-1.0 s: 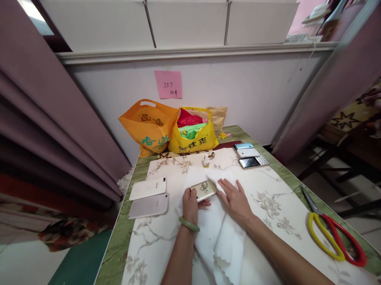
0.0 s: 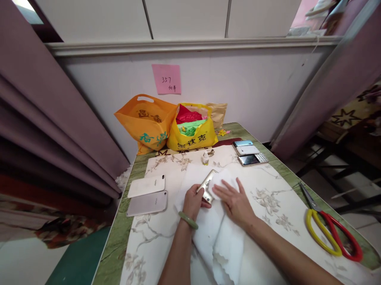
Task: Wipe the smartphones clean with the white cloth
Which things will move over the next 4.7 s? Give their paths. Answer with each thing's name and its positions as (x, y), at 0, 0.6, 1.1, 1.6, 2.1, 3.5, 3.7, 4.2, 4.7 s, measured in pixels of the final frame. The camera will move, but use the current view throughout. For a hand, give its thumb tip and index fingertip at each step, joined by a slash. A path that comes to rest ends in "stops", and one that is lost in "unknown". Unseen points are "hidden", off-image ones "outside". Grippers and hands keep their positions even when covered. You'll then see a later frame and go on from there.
gold smartphone with ring holder: (208, 188) (211, 185) (210, 205) (210, 208) (210, 210) (210, 202) (210, 202) (210, 204) (207, 200)
white cloth: (220, 225) (221, 223) (224, 229) (222, 230) (223, 233) (220, 232) (220, 233) (220, 234) (221, 230)
left hand: (206, 188)/(206, 189) (207, 192)/(204, 186) (205, 186)/(205, 184) (210, 194)/(211, 183) (208, 198)/(209, 194) (214, 192)/(204, 182) (212, 190)/(206, 182) (206, 190)/(205, 183) (200, 188)/(198, 182)
right hand: (224, 202)/(211, 191) (238, 185)/(235, 183) (230, 191)/(226, 183) (222, 198)/(207, 187) (222, 203)/(204, 188) (227, 215)/(214, 208) (226, 214)/(214, 206) (227, 218)/(212, 204) (230, 197)/(226, 191)

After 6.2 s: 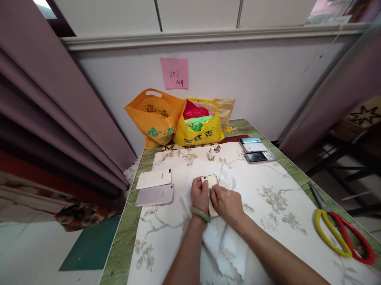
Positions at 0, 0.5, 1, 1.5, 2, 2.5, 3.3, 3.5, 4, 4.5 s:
gold smartphone with ring holder: (211, 195) (212, 195) (213, 197) (210, 188) (210, 189) (210, 189) (214, 186) (212, 186) (213, 187) (212, 183)
white cloth: (223, 226) (224, 225) (225, 224) (225, 222) (224, 221) (225, 221) (225, 219) (222, 220) (223, 222) (221, 224)
left hand: (206, 181)/(205, 179) (203, 179)/(201, 179) (204, 180)/(203, 179) (198, 180)/(194, 180) (203, 179)/(198, 178) (197, 178)/(196, 179) (214, 199)/(207, 178) (213, 197)/(207, 178) (215, 197)/(210, 180) (213, 199)/(204, 178)
right hand: (213, 191)/(216, 195) (226, 202)/(222, 199) (215, 180)/(215, 181) (228, 188)/(228, 190) (218, 191)/(217, 193) (225, 185)/(225, 188) (229, 181)/(228, 180) (219, 190)/(217, 191) (221, 193)/(215, 191) (218, 202)/(205, 189)

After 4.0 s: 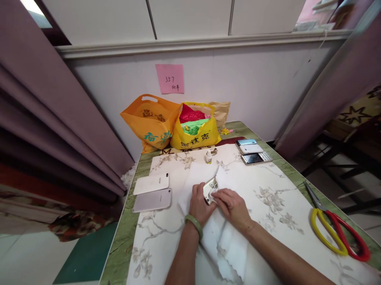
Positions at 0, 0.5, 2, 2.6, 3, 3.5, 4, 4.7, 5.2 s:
right hand: (218, 197)/(213, 194) (215, 205)/(202, 193) (220, 199)/(217, 184) (216, 197)/(217, 176) (215, 197)/(216, 175) (216, 200)/(216, 180) (214, 186)/(213, 183) (223, 189)/(215, 176) (224, 195)/(218, 180)

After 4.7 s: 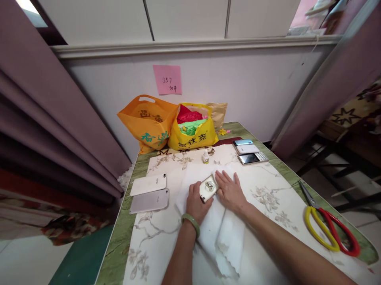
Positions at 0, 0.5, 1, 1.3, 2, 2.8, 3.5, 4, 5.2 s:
gold smartphone with ring holder: (208, 188) (209, 187) (210, 187) (204, 183) (198, 194) (209, 198) (214, 210) (216, 208) (210, 190)
white cloth: (218, 222) (218, 222) (220, 221) (219, 219) (216, 218) (222, 223) (224, 224) (227, 221) (224, 214)
left hand: (209, 198)/(203, 183) (209, 198)/(202, 183) (210, 196)/(200, 183) (194, 189)/(189, 178) (194, 185)/(204, 181) (201, 186)/(216, 186) (211, 189)/(224, 199) (211, 188)/(226, 199) (202, 184)/(210, 184)
right hand: (220, 189)/(212, 176) (221, 195)/(215, 180) (229, 191)/(226, 186) (230, 190)/(228, 187) (215, 220)/(206, 206) (227, 185)/(226, 188) (214, 188)/(215, 187) (217, 185)/(217, 189) (244, 168)/(234, 169)

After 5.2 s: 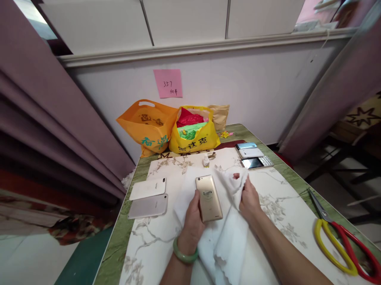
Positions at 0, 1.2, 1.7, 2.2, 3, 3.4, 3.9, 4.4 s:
gold smartphone with ring holder: (209, 198) (213, 212) (199, 200) (206, 195) (209, 195) (210, 195) (208, 195) (208, 186)
white cloth: (224, 224) (224, 236) (216, 230) (219, 223) (221, 230) (221, 230) (223, 220) (223, 219)
left hand: (201, 191)/(209, 191) (210, 195)/(213, 196) (189, 186)/(194, 190) (199, 189)/(199, 190) (202, 190)/(202, 183) (202, 190)/(200, 183) (193, 190)/(193, 185) (204, 197)/(199, 187)
right hand: (246, 175)/(235, 175) (216, 189)/(217, 189) (210, 196)/(218, 205) (235, 180)/(227, 177) (218, 189)/(216, 189) (219, 188)/(222, 196) (257, 174)/(243, 174) (251, 175)/(240, 170)

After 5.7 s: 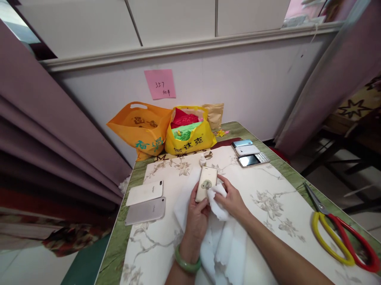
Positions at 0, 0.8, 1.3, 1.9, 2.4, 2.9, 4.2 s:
gold smartphone with ring holder: (207, 184) (212, 195) (209, 189) (214, 206) (217, 212) (217, 207) (223, 200)
white cloth: (221, 228) (222, 229) (222, 229) (226, 233) (226, 236) (223, 232) (226, 231)
left hand: (209, 199)/(200, 184) (207, 196)/(208, 191) (209, 198)/(203, 190) (209, 199)/(210, 191) (220, 204)/(217, 191) (220, 209)/(218, 194) (224, 210)/(221, 188)
right hand: (216, 192)/(218, 176) (227, 182)/(227, 176) (231, 181)/(227, 175) (240, 175)/(236, 169) (219, 187)/(224, 192) (223, 184)/(225, 186) (232, 175)/(232, 188)

